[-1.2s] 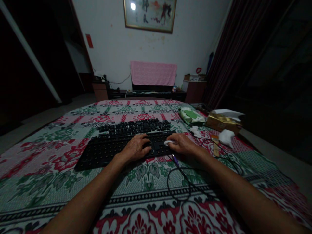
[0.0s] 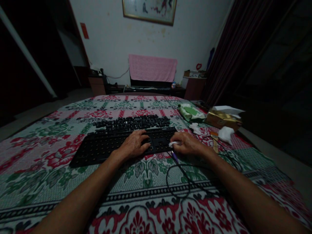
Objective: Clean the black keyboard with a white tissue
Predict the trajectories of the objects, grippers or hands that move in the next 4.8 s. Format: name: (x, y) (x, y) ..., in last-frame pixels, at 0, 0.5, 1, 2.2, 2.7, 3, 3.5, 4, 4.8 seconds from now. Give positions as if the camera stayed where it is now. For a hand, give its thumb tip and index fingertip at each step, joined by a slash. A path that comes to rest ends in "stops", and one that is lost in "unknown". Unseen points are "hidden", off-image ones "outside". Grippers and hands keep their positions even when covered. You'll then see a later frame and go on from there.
small white tissue wad: (173, 144) (169, 138) (167, 136) (165, 131) (168, 129) (166, 130) stops
right hand: (175, 145)/(171, 144) (172, 139)/(170, 139) (169, 136)/(170, 137) (168, 131)/(164, 130) (171, 131)/(167, 129) (170, 132)/(166, 130) (172, 133)/(168, 131) (172, 132)/(167, 130) (170, 133)/(165, 131)

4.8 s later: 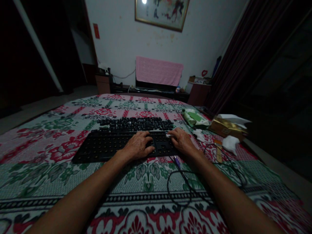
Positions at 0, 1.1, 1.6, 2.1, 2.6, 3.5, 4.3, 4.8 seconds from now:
small white tissue wad: (169, 135) (178, 135) (178, 135) (176, 135) (175, 137) (175, 138) (176, 141) (177, 140)
right hand: (173, 137)/(168, 135) (180, 136)/(177, 135) (180, 135)/(178, 135) (178, 136)/(177, 136) (176, 137)/(175, 137) (178, 139)/(174, 139) (180, 141)/(176, 140) (176, 141)/(175, 140)

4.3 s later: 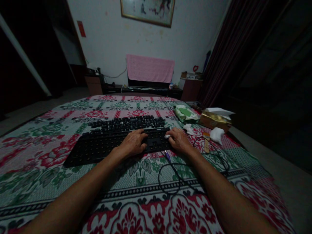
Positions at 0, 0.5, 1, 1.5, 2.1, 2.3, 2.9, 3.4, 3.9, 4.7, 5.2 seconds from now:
small white tissue wad: (167, 136) (168, 136) (167, 136) (168, 137) (167, 137) (167, 136) (171, 136) (175, 128) (168, 132) (170, 129) (171, 132)
left hand: (145, 144)/(147, 137) (146, 144)/(151, 137) (154, 144)/(151, 138) stops
right hand: (171, 137)/(167, 136) (167, 136)/(166, 136) (168, 136)/(167, 136) (167, 137)/(167, 137) (167, 138)/(166, 137) (167, 137)/(166, 137) (171, 136)/(170, 136) (175, 128)/(174, 129) (171, 132)/(167, 131) (174, 131)/(170, 129) (174, 132)/(170, 131)

